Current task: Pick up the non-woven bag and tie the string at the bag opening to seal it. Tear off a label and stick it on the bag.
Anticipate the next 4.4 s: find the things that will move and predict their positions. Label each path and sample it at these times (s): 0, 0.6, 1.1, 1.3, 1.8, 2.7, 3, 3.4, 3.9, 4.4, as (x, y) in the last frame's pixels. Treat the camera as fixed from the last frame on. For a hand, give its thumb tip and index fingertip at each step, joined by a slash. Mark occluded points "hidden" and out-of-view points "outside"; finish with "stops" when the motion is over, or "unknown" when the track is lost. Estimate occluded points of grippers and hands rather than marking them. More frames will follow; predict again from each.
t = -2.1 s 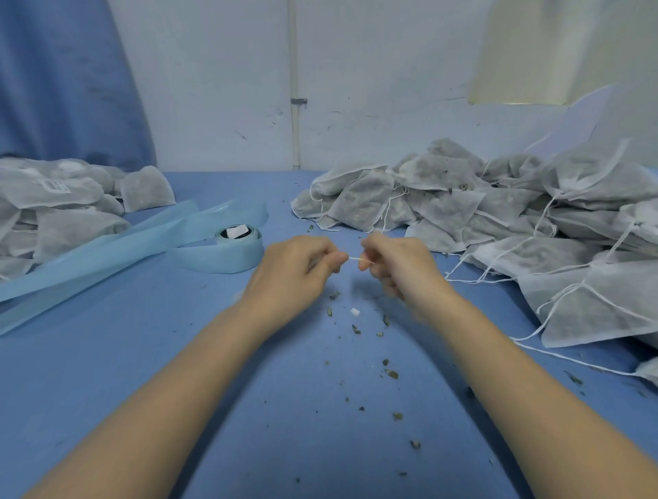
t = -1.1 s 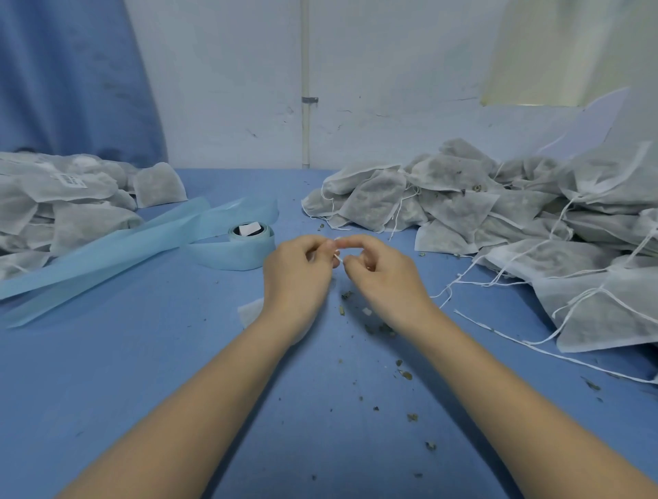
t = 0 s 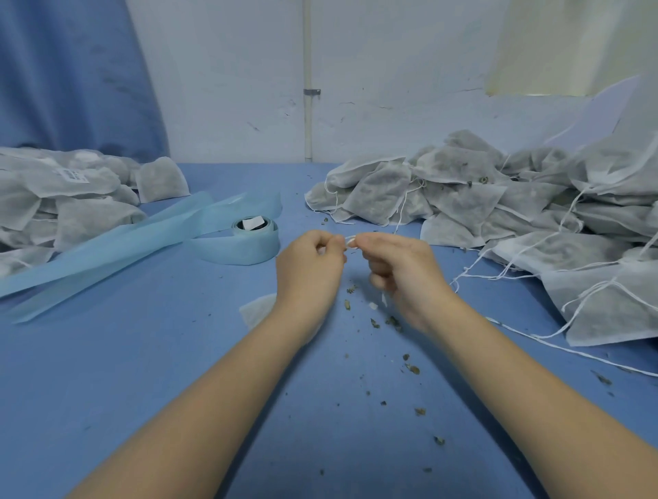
white non-woven drawstring bag: (283, 312) (317, 305) (353, 325) (361, 321) (378, 276) (275, 229) (225, 214) (225, 217) (230, 221) (232, 222)
label roll with blue backing strip: (254, 235) (254, 235) (254, 235) (254, 235) (254, 235) (267, 232) (270, 232) (267, 234) (263, 241) (264, 243)
left hand: (337, 235)/(348, 250) (350, 234)/(350, 237) (331, 223)/(340, 227) (317, 210)/(323, 216) (368, 257)/(387, 263) (264, 224)/(266, 219) (201, 208)/(199, 211) (209, 207)/(204, 204) (214, 216)/(217, 215) (215, 216)/(216, 214)
right hand: (357, 240)/(348, 247) (361, 237)/(357, 246) (357, 231)/(362, 240) (353, 225)/(356, 231) (394, 207)/(394, 206) (311, 214)/(304, 209) (251, 255)/(267, 213) (234, 250)/(272, 226) (262, 246)/(270, 233) (265, 242)/(273, 243)

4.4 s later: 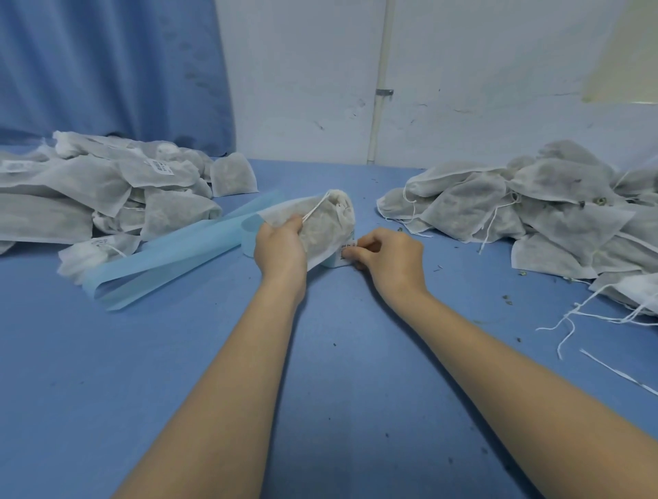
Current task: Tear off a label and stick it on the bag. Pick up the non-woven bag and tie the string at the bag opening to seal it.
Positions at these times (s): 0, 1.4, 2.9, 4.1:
white non-woven drawstring bag: (314, 226) (375, 236) (119, 136) (119, 136)
white non-woven drawstring bag: (463, 207) (463, 207) (463, 207) (489, 202)
label roll with blue backing strip: (341, 251) hidden (334, 239) (334, 239)
small white printed label: (349, 249) (385, 222) hidden hidden
left hand: (296, 219)/(296, 217) (371, 219)/(383, 208) (367, 182)/(384, 205) (470, 212)/(466, 200)
right hand: (343, 250)/(352, 252) (374, 223)/(392, 204) (355, 180)/(343, 169) (541, 230)/(535, 200)

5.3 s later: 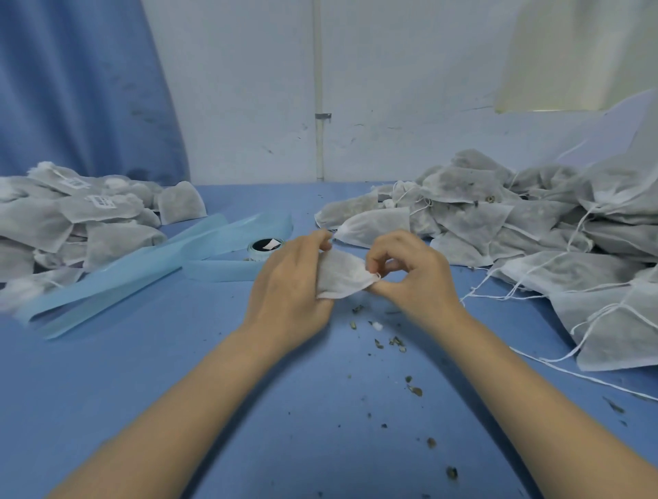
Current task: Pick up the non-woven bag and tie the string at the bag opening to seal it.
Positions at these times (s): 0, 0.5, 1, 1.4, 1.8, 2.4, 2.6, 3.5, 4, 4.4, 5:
white non-woven drawstring bag: (339, 274) (332, 258) (316, 289) (295, 300) (275, 311) (245, 326) (247, 329) (241, 330) (243, 333) (259, 330) (322, 325)
left hand: (321, 292)/(324, 242) (305, 272)/(307, 254) (339, 289)/(360, 250) (342, 250)/(338, 259) (316, 251)/(322, 249) (327, 264)/(332, 271) (333, 263)/(339, 276) (331, 267)/(335, 281) (323, 275)/(338, 288) (332, 268)/(331, 271) (322, 258)/(326, 264)
right hand: (358, 280)/(367, 272) (360, 271)/(398, 271) (350, 265)/(359, 272) (365, 240)/(365, 255) (356, 259)/(369, 277) (350, 278)/(326, 241) (339, 291)/(315, 254) (342, 260)/(341, 282) (343, 269)/(337, 273) (340, 270)/(336, 277) (332, 262)/(339, 273)

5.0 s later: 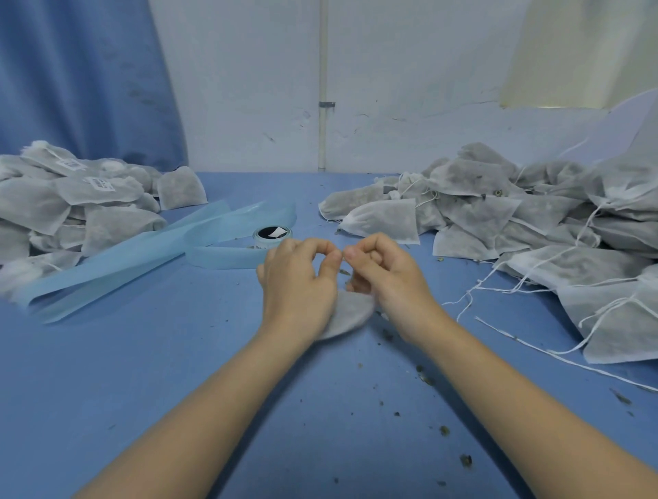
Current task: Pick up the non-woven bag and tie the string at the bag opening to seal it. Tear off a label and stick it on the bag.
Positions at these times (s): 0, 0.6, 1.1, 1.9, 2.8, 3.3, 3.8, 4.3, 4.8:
white non-woven drawstring bag: (339, 313) (368, 306) (361, 285) (304, 259) (238, 235) (240, 237) (243, 234) (274, 235) (280, 234)
small white printed label: hidden hidden hidden hidden hidden (286, 250) (272, 285) (281, 232) (288, 231)
left hand: (333, 246)/(338, 252) (321, 238)/(300, 242) (357, 259)/(370, 267) (298, 249)/(305, 243) (226, 229)/(231, 225) (230, 228)/(237, 225) (231, 225)/(237, 223) (281, 226)/(285, 211) (292, 251)/(296, 218)
right hand: (344, 250)/(350, 262) (376, 227)/(377, 231) (392, 217)/(390, 222) (333, 233)/(327, 220) (269, 264)/(288, 233) (284, 255)/(289, 249) (264, 293)/(276, 284) (271, 231)/(280, 219) (271, 210)/(281, 203)

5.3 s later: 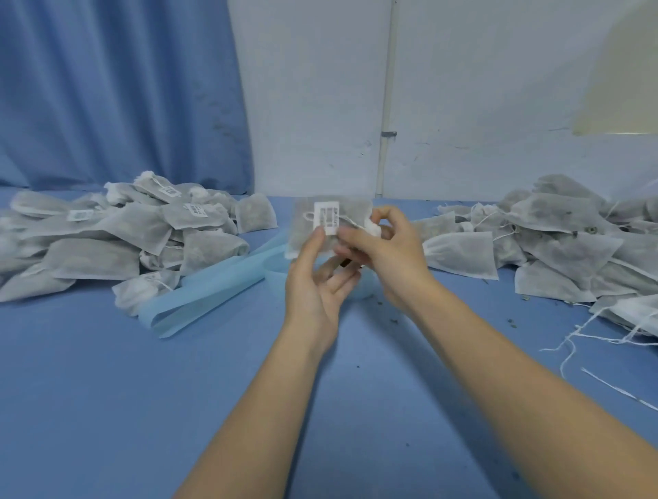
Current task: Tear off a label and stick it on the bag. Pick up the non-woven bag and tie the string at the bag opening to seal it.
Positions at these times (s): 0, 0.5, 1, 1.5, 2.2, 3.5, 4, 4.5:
white non-woven drawstring bag: (329, 224) (131, 201) (131, 201) (131, 201) (131, 201) hidden hidden hidden
white non-woven drawstring bag: (461, 253) (461, 253) (474, 254) (453, 283) (419, 353) (405, 364) (409, 362) (389, 356)
left hand: (333, 231)/(340, 238) (372, 258)/(387, 270) (387, 274)/(392, 276) (435, 294)/(413, 252) (435, 296)/(444, 259) (439, 291)/(446, 298) (434, 277)/(436, 284) (424, 275)/(424, 275)
right hand: (335, 231)/(358, 219) (377, 248)/(359, 240) (438, 266)/(426, 252) (444, 260)/(430, 250) (449, 273)/(431, 269) (452, 289)/(456, 311) (460, 297)/(461, 303) (427, 278)/(414, 288)

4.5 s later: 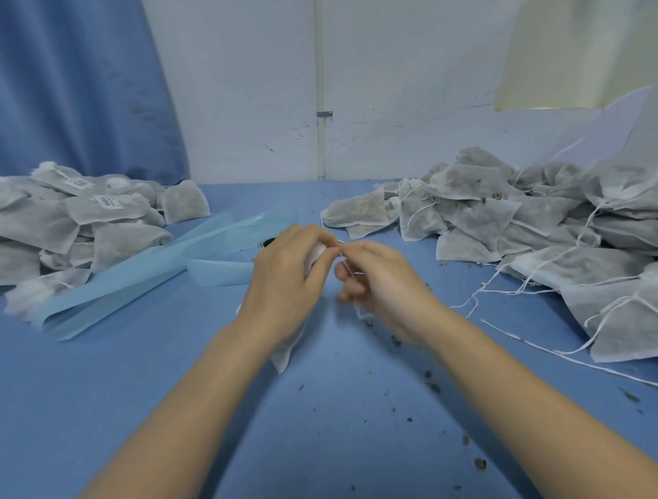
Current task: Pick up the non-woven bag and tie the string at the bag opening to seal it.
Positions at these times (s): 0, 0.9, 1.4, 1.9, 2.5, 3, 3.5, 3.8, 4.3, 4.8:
white non-woven drawstring bag: (288, 327) (308, 345) (311, 345) (303, 350) (327, 367) (333, 357) (354, 350) (364, 342) (362, 284) (345, 276)
left hand: (330, 246)/(331, 247) (335, 246)/(340, 258) (331, 247)/(345, 255) (333, 251)/(334, 264) (347, 256)/(353, 246) (330, 252)/(334, 257) (324, 238)/(333, 244) (313, 234)/(319, 236) (358, 268)/(363, 275) (345, 262)/(346, 272)
right hand: (336, 250)/(324, 260) (347, 265)/(320, 236) (342, 259)/(336, 271) (346, 261)/(341, 265) (351, 261)/(349, 263) (349, 255)/(347, 259) (330, 243)/(339, 255) (340, 242)/(343, 246) (385, 227)/(388, 230) (353, 270)/(352, 272)

